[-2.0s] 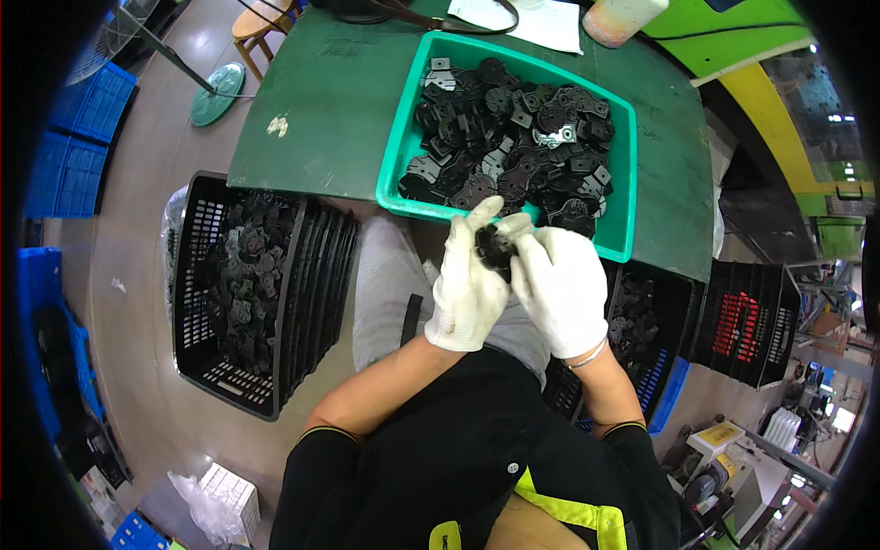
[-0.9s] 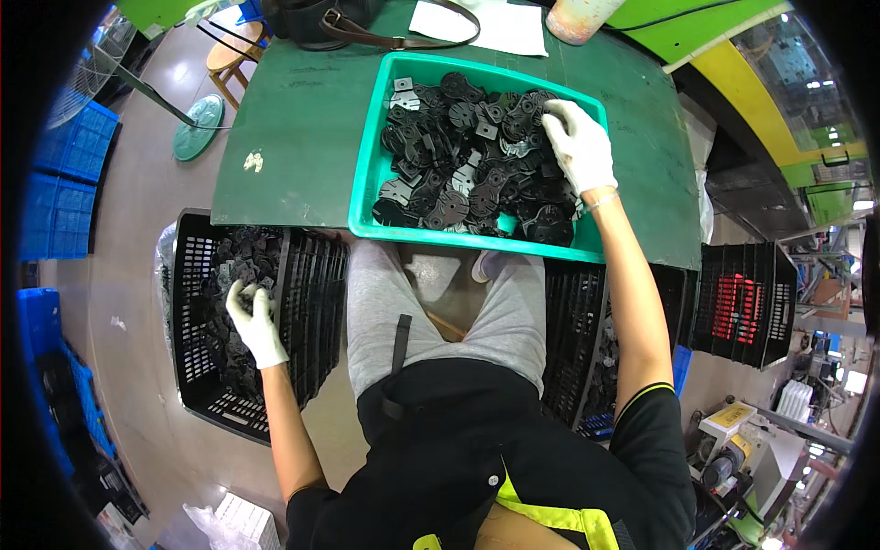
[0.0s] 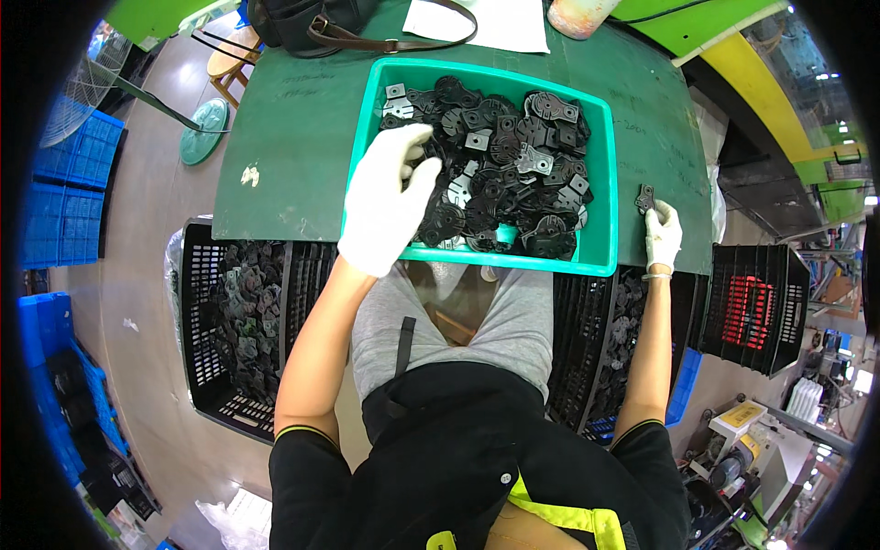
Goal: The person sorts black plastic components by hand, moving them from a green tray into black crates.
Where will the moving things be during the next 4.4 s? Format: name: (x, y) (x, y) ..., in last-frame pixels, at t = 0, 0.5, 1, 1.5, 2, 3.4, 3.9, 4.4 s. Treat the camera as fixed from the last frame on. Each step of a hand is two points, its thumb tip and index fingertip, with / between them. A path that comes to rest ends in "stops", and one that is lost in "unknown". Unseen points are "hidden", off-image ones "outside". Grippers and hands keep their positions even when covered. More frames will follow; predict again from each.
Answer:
black plastic hinge plate: hidden (453, 157) (463, 233) (636, 200) stops
black plastic hinge plate: hidden hidden hidden hidden hidden (444, 252) (445, 270) (455, 287)
black plastic hinge plate: hidden hidden hidden hidden hidden (506, 189) (447, 264) (462, 286)
left hand: (433, 164)/(425, 130) (452, 173)/(449, 151) (458, 271)/(460, 261) (447, 244)/(446, 234) (447, 247)/(449, 233) (389, 225)/(452, 204) (394, 241)/(449, 217) (417, 253)/(467, 241)
right hand: (651, 208)/(658, 200) (595, 188)/(597, 175) (496, 241)/(483, 227) (639, 200)/(641, 200) (517, 138)/(519, 107) (527, 206)/(534, 189) (462, 289)/(480, 276) (454, 310)/(472, 284)

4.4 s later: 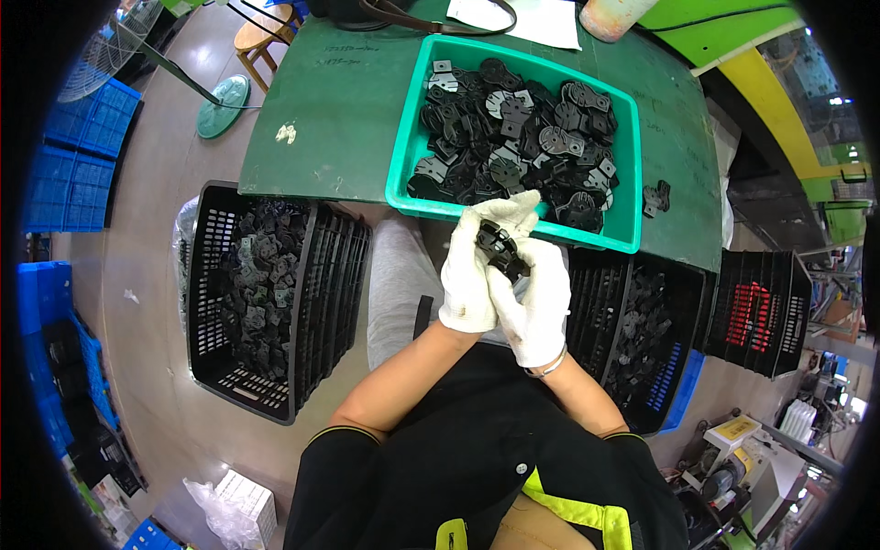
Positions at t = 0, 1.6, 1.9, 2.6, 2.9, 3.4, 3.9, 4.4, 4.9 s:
black plastic hinge plate: (503, 247) (666, 155) (666, 189) (666, 203) stops
black plastic hinge plate: hidden hidden hidden (585, 122) (555, 147) (501, 187) (506, 189) (507, 199) (514, 228)
black plastic hinge plate: hidden hidden hidden hidden hidden hidden (510, 101) (540, 196) (544, 229)
left hand: (462, 212)/(510, 205) (449, 201)/(482, 189) (455, 204)/(484, 192) (484, 200)/(498, 177) (497, 194)/(505, 171) (497, 192)/(503, 169) (508, 200)/(506, 169) (519, 220)/(514, 182) (525, 244)/(529, 202)
right hand: (490, 274)/(510, 248) (645, 145)/(652, 144) (659, 192)/(667, 192) (601, 129)/(584, 126) (584, 155)/(555, 155) (587, 128)/(588, 121) (531, 113)/(526, 89) (538, 223)/(560, 196) (536, 248)/(562, 228)

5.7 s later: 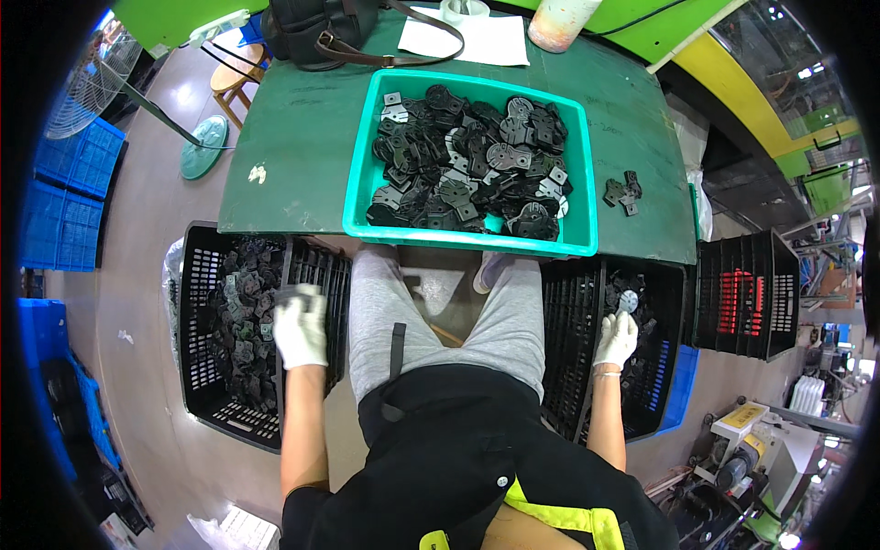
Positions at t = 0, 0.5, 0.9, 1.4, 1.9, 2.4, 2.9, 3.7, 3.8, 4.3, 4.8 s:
black plastic hinge plate: hidden hidden hidden (453, 203) (434, 215) (453, 222) (447, 256) (587, 286) (606, 296) (551, 293) (628, 292)
black plastic hinge plate: hidden hidden hidden hidden (524, 154) (492, 211) (459, 252) (590, 284) (610, 295) (557, 288) (632, 291)
left hand: (294, 297)/(294, 288) (253, 278)/(255, 271) (335, 255)/(329, 234) (459, 215)/(452, 185) (445, 224)/(442, 197) (466, 242)/(460, 206) (464, 263)/(471, 227) (497, 308)/(494, 259) (500, 305)/(497, 261) (540, 313)/(528, 270) (525, 306)/(515, 271)
right hand: (622, 315)/(624, 312) (592, 177)/(593, 166) (530, 147)/(530, 127) (492, 191)/(486, 180) (534, 167)/(531, 156) (504, 225)/(496, 211) (469, 279)/(479, 249) (576, 304)/(589, 292) (593, 308)/(609, 298) (553, 310)/(574, 287) (620, 309)/(625, 305)

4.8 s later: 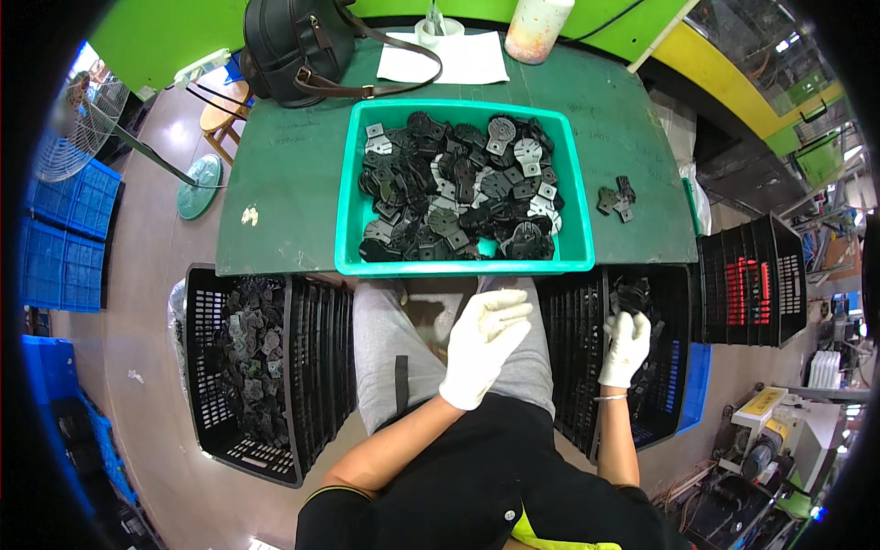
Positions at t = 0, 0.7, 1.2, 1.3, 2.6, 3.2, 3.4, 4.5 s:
black plastic hinge plate: (528, 154) (532, 153) (449, 235) (452, 235) (459, 255) (451, 299) (454, 308) (485, 326)
black plastic hinge plate: (499, 133) (499, 133) (499, 133) (505, 133) (483, 245) (456, 290) (460, 301) (490, 318)
left hand: (525, 328)/(513, 293) (472, 274)/(462, 247) (460, 230)/(462, 211) (459, 228)/(463, 209) (475, 255)/(478, 218) (407, 254)/(469, 262) (421, 257)/(474, 283) (450, 260)/(519, 269)
right hand: (625, 317)/(630, 311) (534, 166)/(555, 169) (500, 153)/(522, 143) (494, 148)/(521, 136) (501, 264)/(489, 249) (491, 309)/(486, 285) (488, 316)/(488, 292) (506, 336)/(507, 306)

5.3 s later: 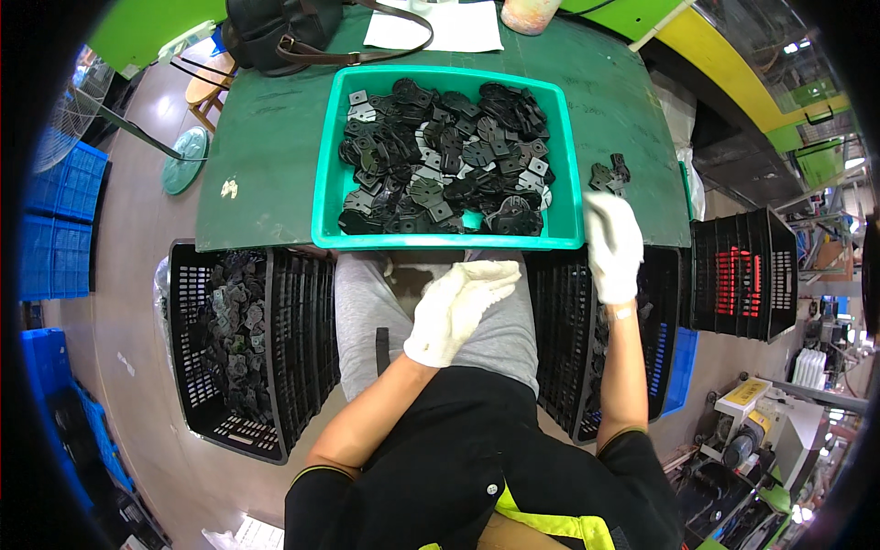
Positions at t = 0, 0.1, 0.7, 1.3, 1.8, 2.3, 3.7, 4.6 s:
black plastic hinge plate: hidden hidden (466, 263) (426, 252) (560, 254) (634, 258) hidden hidden
black plastic hinge plate: hidden hidden hidden hidden hidden (411, 147) (449, 247) (468, 266)
left hand: (456, 266)/(497, 264) (460, 271)/(499, 265) (456, 246)/(468, 219) (449, 237)/(453, 222) (466, 158)/(432, 139) (441, 153)/(428, 148) (482, 252)/(476, 222) (422, 236)/(485, 240)
right hand: (596, 216)/(596, 200) (558, 186)/(551, 165) (516, 204)/(516, 196) (509, 164)/(524, 139) (531, 189)/(559, 170) (614, 260)/(632, 259) (535, 203)/(546, 192) (599, 225)/(599, 218)

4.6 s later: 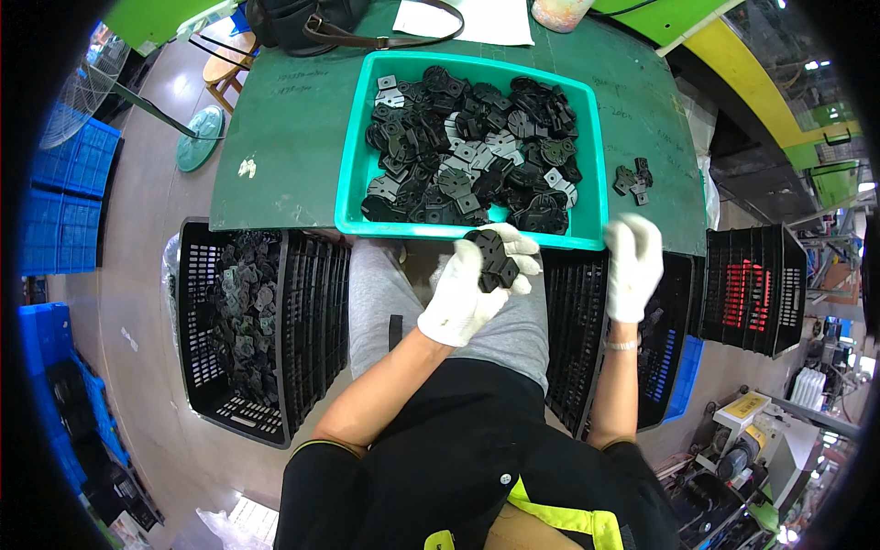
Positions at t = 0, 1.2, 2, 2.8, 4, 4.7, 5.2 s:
black plastic hinge plate: (492, 258) (478, 245) (233, 298) hidden hidden hidden hidden
black plastic hinge plate: hidden hidden hidden (495, 147) (434, 274) (460, 293) (490, 303)
black plastic hinge plate: hidden hidden hidden hidden (452, 279) (472, 291) (563, 280)
left hand: (447, 226)/(510, 234) (490, 253)/(497, 221) (245, 286)/(219, 298) (490, 279)/(486, 250) (400, 257)/(444, 231) (491, 309)/(472, 257) (502, 314)/(485, 256)
right hand: (621, 226)/(621, 219) (515, 250)/(518, 236) (533, 135)/(525, 112) (485, 160)/(508, 141) (461, 303)/(469, 249) (483, 314)/(487, 281) (545, 294)/(556, 278)

